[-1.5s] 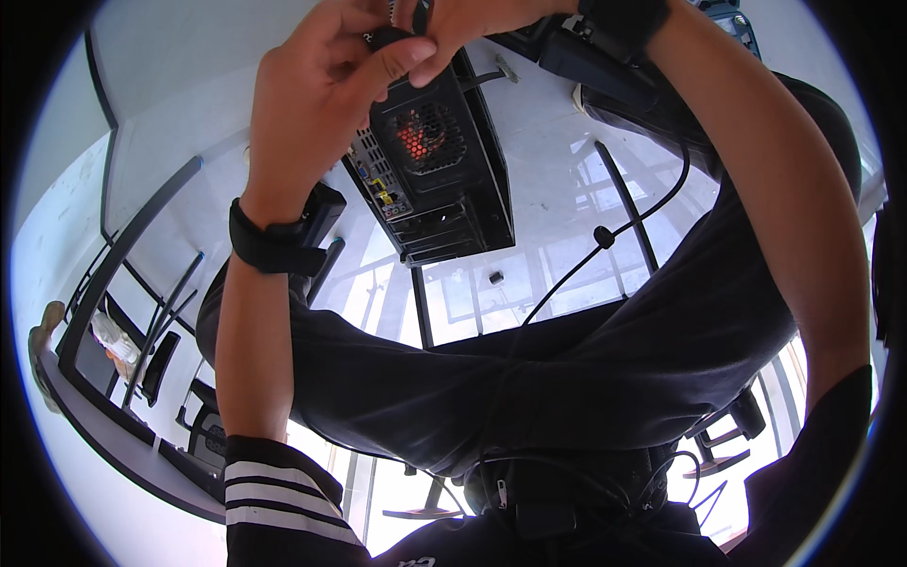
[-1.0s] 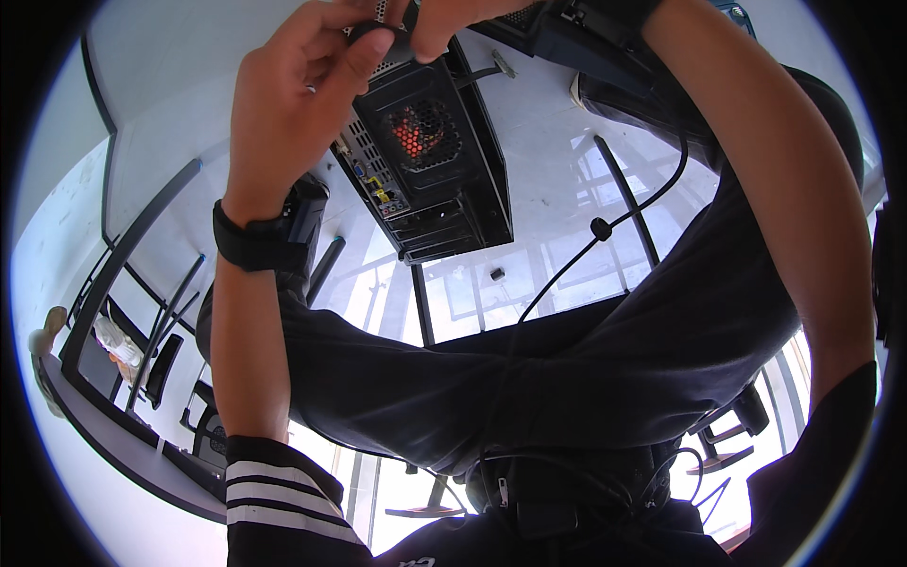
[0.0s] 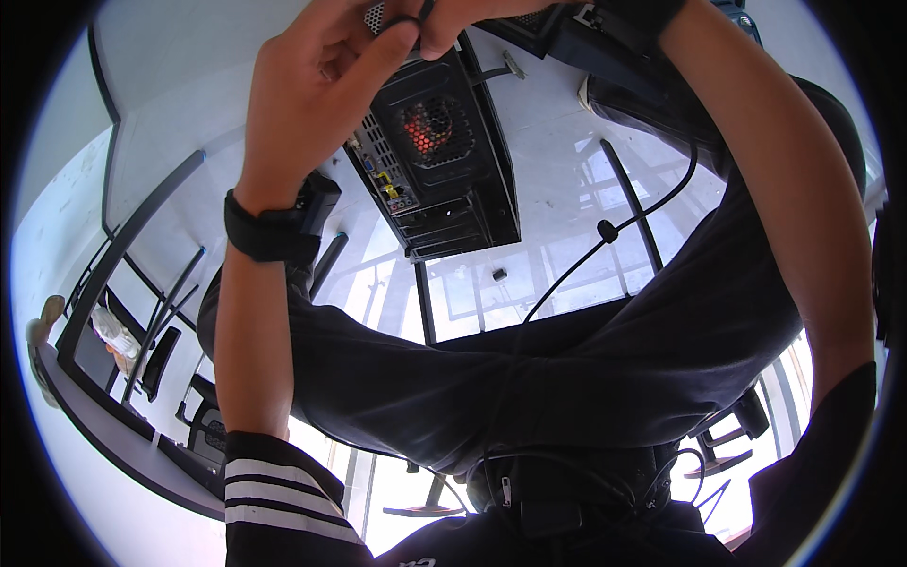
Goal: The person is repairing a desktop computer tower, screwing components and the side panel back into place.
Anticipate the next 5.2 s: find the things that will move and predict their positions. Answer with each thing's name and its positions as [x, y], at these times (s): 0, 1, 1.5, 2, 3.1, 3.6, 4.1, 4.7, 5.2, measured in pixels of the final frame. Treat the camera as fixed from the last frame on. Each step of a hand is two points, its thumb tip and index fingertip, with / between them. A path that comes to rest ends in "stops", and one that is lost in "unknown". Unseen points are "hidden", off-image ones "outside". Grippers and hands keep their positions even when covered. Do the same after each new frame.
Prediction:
dark-handled screwdriver: [425, 9] [429, 10] [427, 11] [426, 11] outside outside [506, 41] [485, 42] [496, 47]
left hand: [402, 36]/[387, 7] [398, 50]/[377, 30] [393, 46]/[378, 31] [399, 44]/[384, 21] [442, 66]/[432, 58] [421, 18]/[408, 17] [410, 4]/outside [414, 5]/outside [428, 7]/outside
right hand: [433, 53]/[385, 24] [433, 68]/[387, 39] [431, 68]/[388, 37] [431, 64]/[388, 37] outside outside [465, 6]/[464, 27] [446, 22]/[440, 34] [460, 19]/[454, 37]

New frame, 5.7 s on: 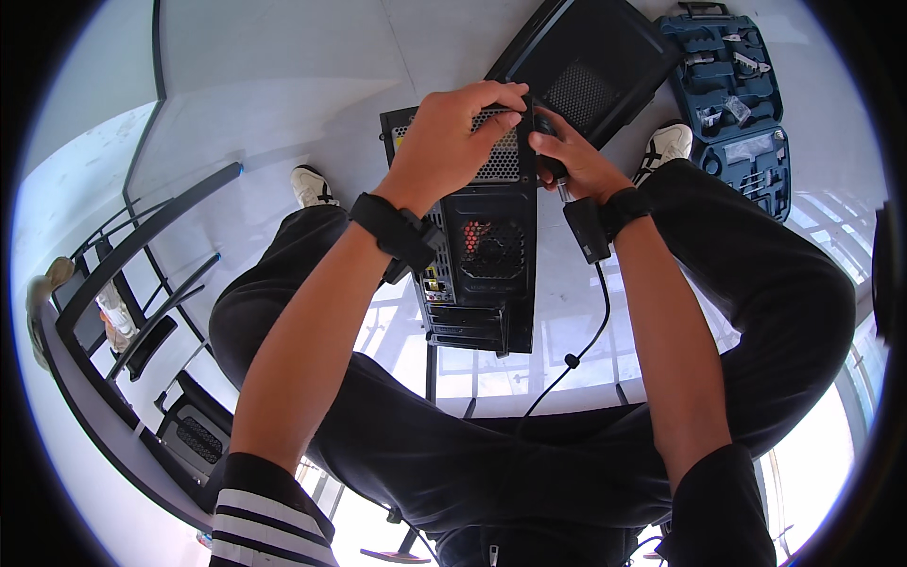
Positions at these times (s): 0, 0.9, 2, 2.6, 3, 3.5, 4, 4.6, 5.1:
dark-handled screwdriver: [551, 152] [549, 155] [541, 163] [539, 161] [539, 163] [540, 163] [542, 164] [551, 168] [543, 36]
left hand: [515, 116]/[519, 106] [509, 117]/[518, 109] [503, 118]/[509, 105] [509, 117]/[511, 102] [511, 117]/[517, 103] [511, 119]/[516, 101] [511, 114]/[512, 100] [496, 109]/[512, 92] [448, 122]/[445, 98]
right hand: [528, 130]/[527, 116] [518, 138]/[524, 116] [509, 134]/[513, 137] [508, 133]/[513, 135] [509, 133]/[513, 135] [510, 134]/[514, 133] [512, 132]/[515, 131] [516, 134]/[523, 141] [525, 48]/[545, 42]

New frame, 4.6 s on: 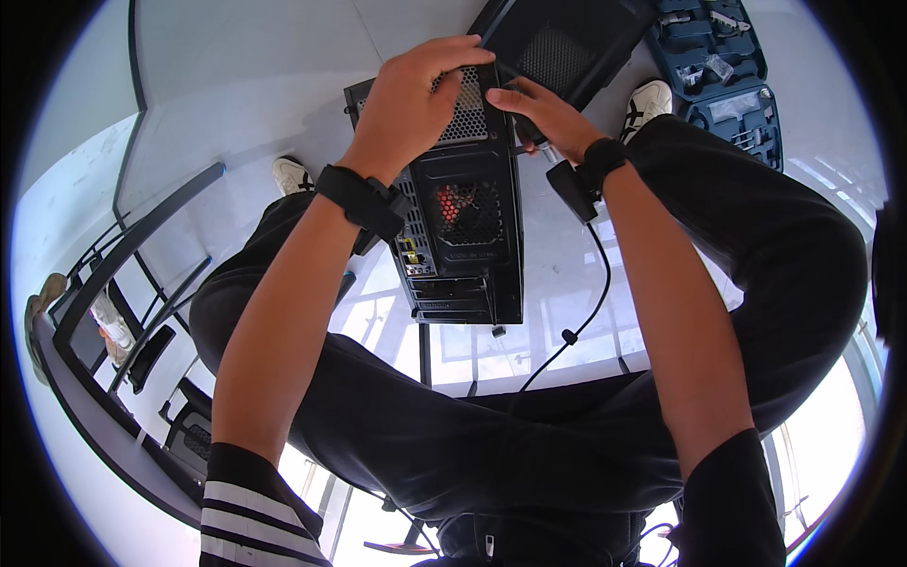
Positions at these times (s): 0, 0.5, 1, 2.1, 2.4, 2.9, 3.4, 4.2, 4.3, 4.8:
dark-handled screwdriver: [527, 129] outside [509, 28] [508, 33] [508, 34] [492, 58] [493, 54] [482, 49] [483, 49] [481, 59]
left hand: [462, 71]/[477, 54] [414, 88]/[411, 67] [445, 194]/[449, 148] [405, 163]/[379, 162] [412, 158]/[380, 154] [415, 154]/[385, 150] stops
right hand: [486, 95]/[497, 106] outside [501, 38]/[517, 15] [490, 51]/[504, 29] [489, 44]/[493, 27] [469, 66]/[490, 31] [471, 49]/[500, 18] [484, 49]/[513, 24] [479, 38]/[523, 25] [479, 45]/[493, 23]

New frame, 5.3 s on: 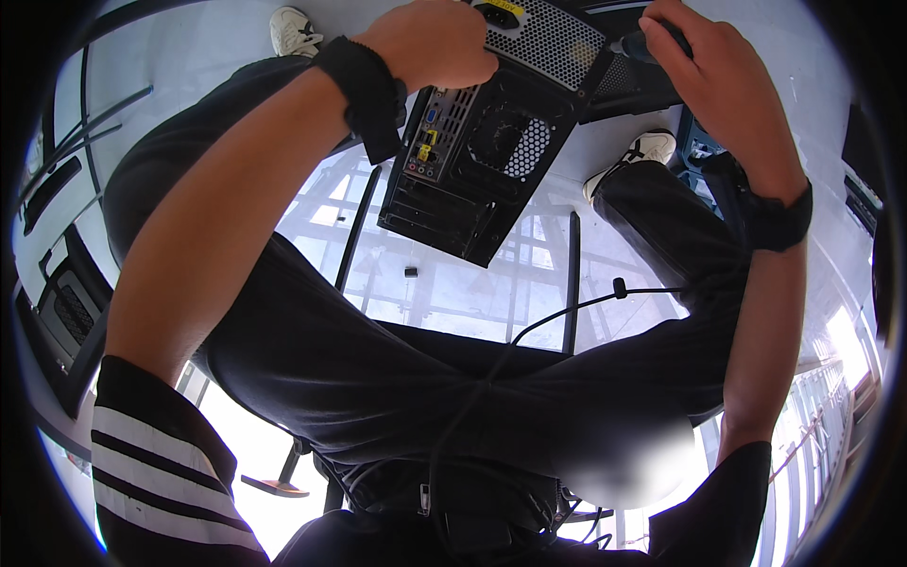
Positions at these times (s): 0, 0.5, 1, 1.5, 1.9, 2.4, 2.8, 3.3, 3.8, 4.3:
dark-handled screwdriver: [645, 44] [655, 52] [650, 52] [658, 57] [651, 43] [649, 54] [657, 50] [657, 55] [657, 45] [649, 53]
left hand: [477, 57]/[443, 41] [474, 57]/[444, 50] [476, 58]/[446, 56] [474, 58]/[443, 61] [474, 56]/[442, 58] [472, 57]/[439, 58] [481, 55]/[448, 57] [479, 58]/[441, 58] stops
right hand: [650, 37]/[664, 35] [658, 36]/[663, 23] [650, 66]/[669, 46] [667, 64]/[683, 50] [648, 59]/[672, 41] [650, 57]/[683, 55] [662, 66]/[688, 64] [665, 72]/[681, 50] [658, 53]/[679, 38] [655, 63]/[679, 53]

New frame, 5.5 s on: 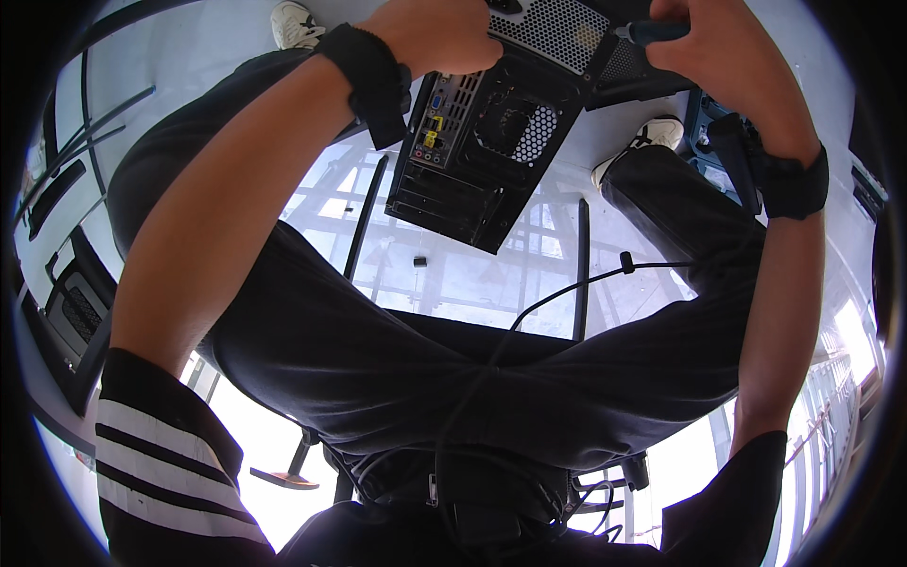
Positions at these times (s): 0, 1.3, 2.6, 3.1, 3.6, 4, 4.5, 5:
dark-handled screwdriver: [653, 31] [646, 35] [638, 17] [648, 33] [642, 25] [644, 37] [653, 25] [639, 22]
left hand: [476, 44]/[445, 46] [469, 45]/[437, 48] [470, 47]/[436, 49] [469, 46]/[437, 49] [466, 46]/[436, 52] [475, 43]/[445, 27] [472, 47]/[445, 49] [471, 45]/[443, 47]
right hand: [666, 43]/[678, 31] [658, 49]/[665, 26] [646, 13]/[652, 8] [660, 50]/[661, 12] [650, 38]/[681, 51] [652, 28]/[680, 71] [655, 46]/[653, 25] [648, 40]/[657, 26]

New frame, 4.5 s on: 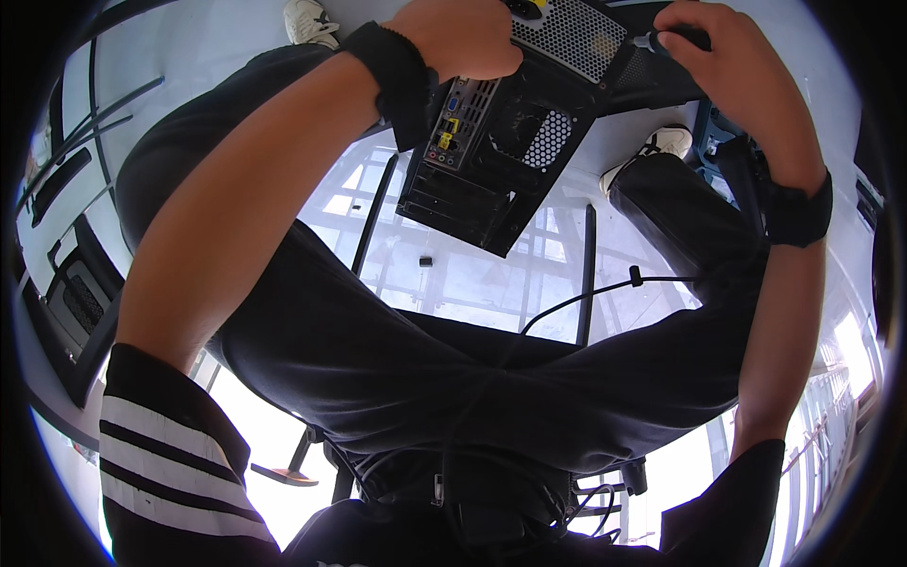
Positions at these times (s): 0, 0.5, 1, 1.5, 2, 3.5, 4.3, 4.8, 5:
dark-handled screwdriver: [675, 40] [660, 36] [659, 43] [661, 36] [662, 34] [659, 29] stops
right hand: [675, 61]/[674, 40] [669, 55]/[678, 40] [669, 58]/[684, 44] [676, 53]/[691, 36] [680, 51]/[702, 54] [659, 39]/[670, 34] [655, 32]/[668, 20] stops

